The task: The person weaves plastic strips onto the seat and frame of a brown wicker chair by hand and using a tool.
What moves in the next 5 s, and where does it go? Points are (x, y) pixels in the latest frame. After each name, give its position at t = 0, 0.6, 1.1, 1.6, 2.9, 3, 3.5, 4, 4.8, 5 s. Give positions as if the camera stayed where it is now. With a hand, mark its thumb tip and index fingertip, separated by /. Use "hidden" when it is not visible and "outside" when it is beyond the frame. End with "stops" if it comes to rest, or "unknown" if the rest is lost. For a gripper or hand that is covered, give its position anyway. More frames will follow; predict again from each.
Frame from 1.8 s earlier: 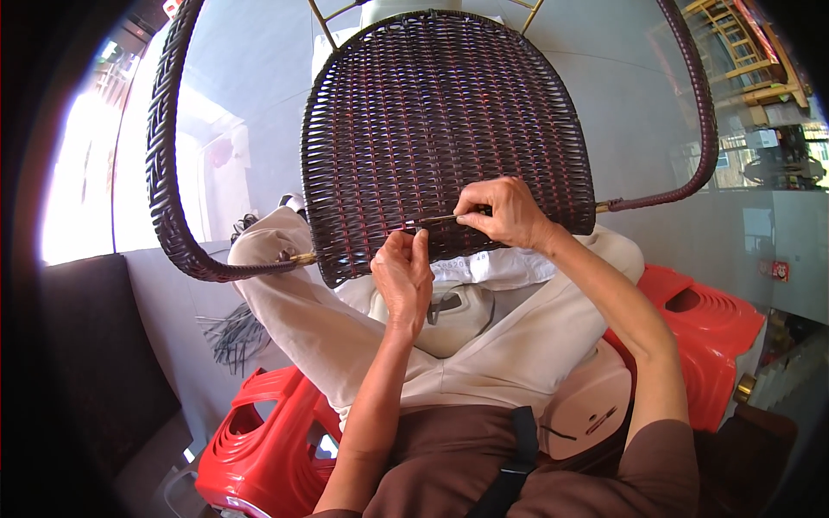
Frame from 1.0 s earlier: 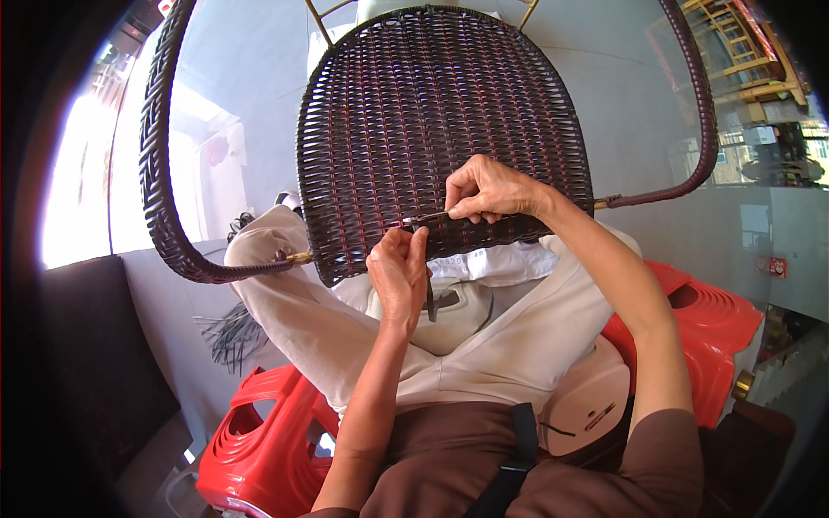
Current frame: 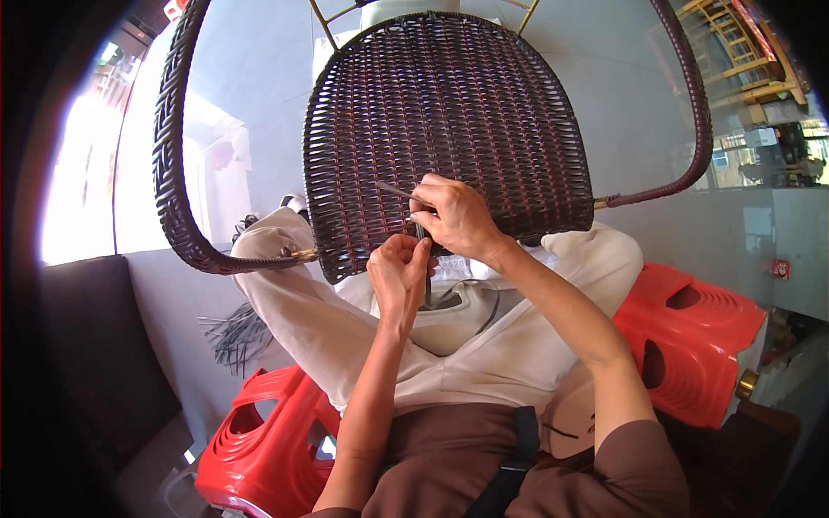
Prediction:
yellow-handled metal weaving tool: (422, 202) (451, 156) (461, 226) (459, 225) (446, 242) stops
long dark plastic weaving strip: (425, 265) (419, 255) (411, 258) (409, 257) (416, 250) (410, 258) (417, 255) (420, 229) stops
left hand: (425, 239)/(422, 251) (413, 205)/(418, 213) (387, 285)/(401, 298) (390, 270)/(404, 289) (396, 209)/(407, 213) (390, 200)/(398, 196) (354, 151)/(372, 153) (414, 230)/(423, 246) stops
right hand: (416, 215)/(421, 208) (423, 166)/(428, 162) (468, 230)/(458, 218) (474, 232)/(468, 229) (450, 249)/(450, 233) stops

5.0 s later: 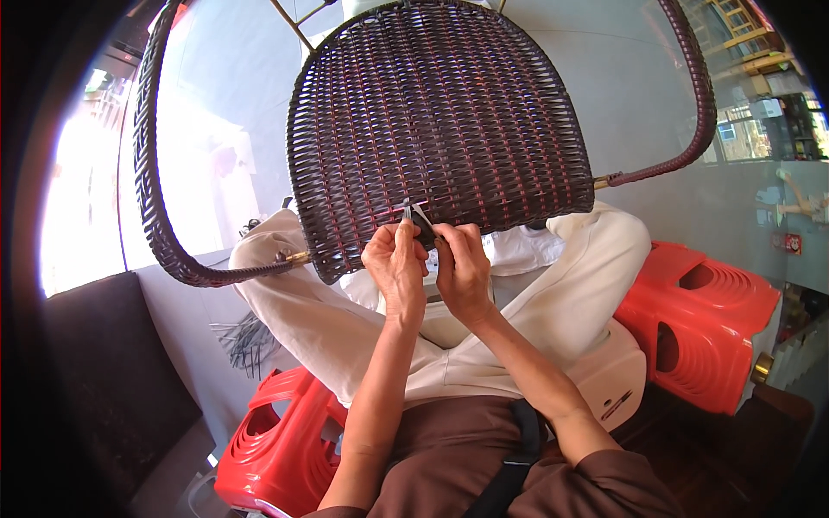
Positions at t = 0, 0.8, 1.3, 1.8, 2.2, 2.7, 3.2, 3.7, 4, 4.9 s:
yellow-handled metal weaving tool: (434, 232) (443, 209) (440, 215) (436, 218) (435, 219) (437, 221) (417, 181) (411, 176) (412, 187) (418, 163)
left hand: (405, 218)/(416, 234) (408, 217)/(420, 231) (409, 217)/(417, 235) (411, 220)/(417, 238) (410, 214)/(417, 230) (410, 215)/(420, 227) (411, 225)/(420, 234) (412, 225)/(423, 236) (413, 226)/(421, 239) (430, 222)/(439, 230)
right hand: (445, 241)/(440, 226) (457, 214)/(451, 209) (449, 224)/(445, 212) (446, 233)/(440, 218) (448, 233)/(440, 219) (445, 232)/(444, 222) (412, 189)/(412, 181) (410, 190)/(413, 186) (411, 196)/(412, 192) (416, 174)/(415, 167)

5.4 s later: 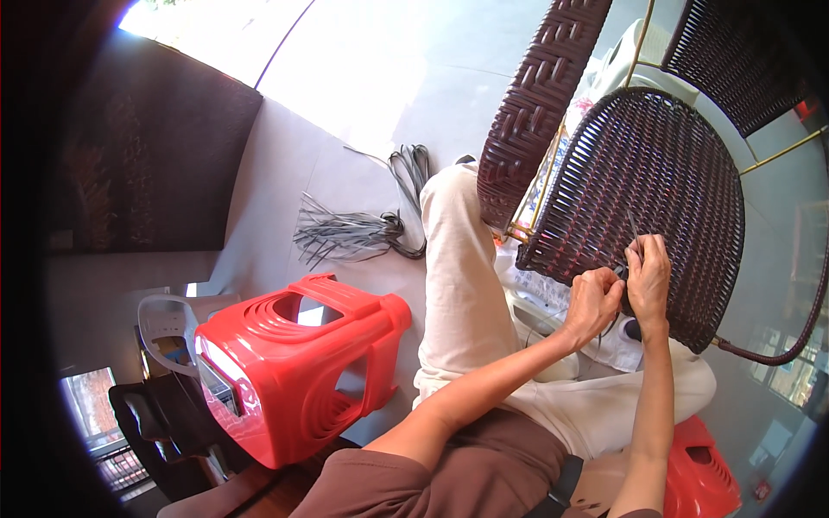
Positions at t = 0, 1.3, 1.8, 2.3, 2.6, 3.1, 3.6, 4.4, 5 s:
yellow-handled metal weaving tool: (637, 241) (677, 181) (709, 162) (658, 257) (643, 287) (674, 308) (727, 234) (702, 292) (640, 248)
long dark plastic weaving strip: (619, 272) (638, 224) (653, 214) (638, 209) (611, 195) (714, 198) (705, 214) (675, 193) (687, 179)
left hand: (619, 280)/(618, 289) (610, 266)/(613, 249) (627, 246)/(625, 236) (627, 234)/(615, 232) (627, 188)/(618, 196) (767, 85)/(763, 91) (725, 134)/(721, 138) (706, 128)/(702, 142) (749, 107)/(740, 115)
right hand: (633, 249)/(637, 246) (661, 179)/(665, 184) (692, 153)/(695, 155) (640, 245)/(639, 244) (628, 281)/(628, 282) (657, 281)/(664, 272) (701, 205)/(698, 212) (690, 265)/(682, 263) (625, 241)/(630, 244)

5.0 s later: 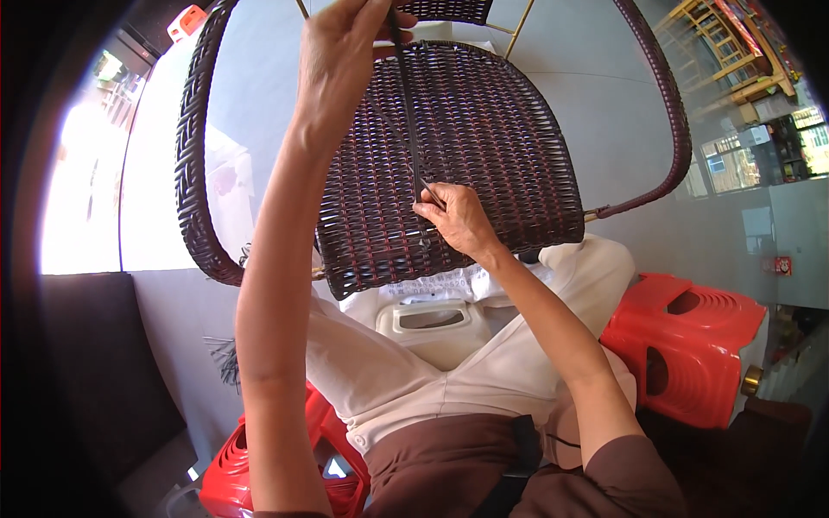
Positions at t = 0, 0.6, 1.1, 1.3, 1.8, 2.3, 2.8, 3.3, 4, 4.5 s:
yellow-handled metal weaving tool: (438, 202) (424, 182) (427, 165) (430, 171) (439, 182) (429, 163) (427, 160) (466, 127) hidden hidden
long dark plastic weaving strip: (409, 117) (394, 133) (404, 134) (406, 136) (423, 134) (405, 138) (401, 143) (419, 109) (340, 244) (260, 227)
left hand: (392, 3)/(403, 16) (413, 216)/(414, 204) (415, 199)/(410, 203) (408, 204)/(411, 200) (424, 274)/(419, 248) (425, 271)/(423, 245) (434, 266)/(425, 238) (394, 254)/(389, 232) (320, 204)/(350, 205) unknown
right hand: (417, 208)/(426, 206) (408, 186)/(419, 188) (408, 172)/(416, 174) (409, 180)/(420, 181) (408, 195)/(420, 200) (405, 175)/(414, 175) (405, 175)/(413, 175) (422, 118)/(422, 123) (424, 365)/(423, 357) (427, 352)/(426, 346)

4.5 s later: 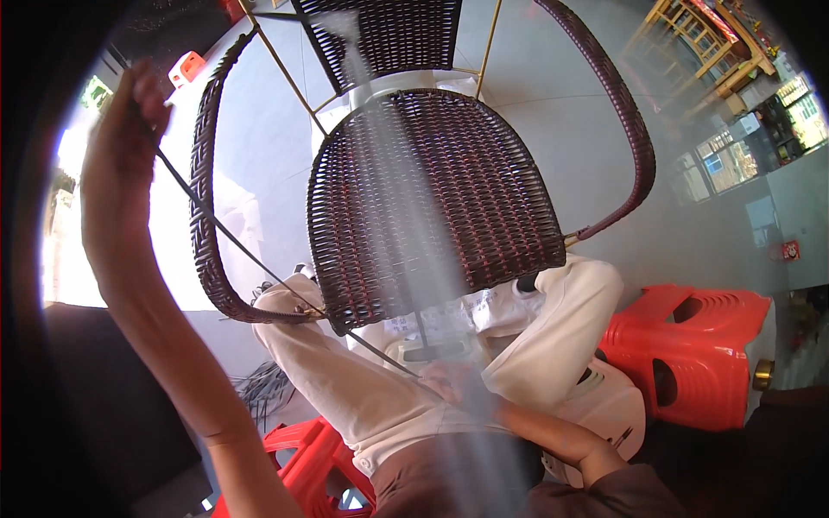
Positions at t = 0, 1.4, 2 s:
yellow-handled metal weaving tool: hidden (470, 269) (452, 318)
long dark plastic weaving strip: (266, 269) (413, 295) (427, 342)
left hand: (132, 88)/(162, 65) (403, 326)/(414, 331) (406, 293)/(411, 287)
right hand: (426, 379)/(424, 373) (438, 258)/(433, 251) (419, 316)/(417, 321)

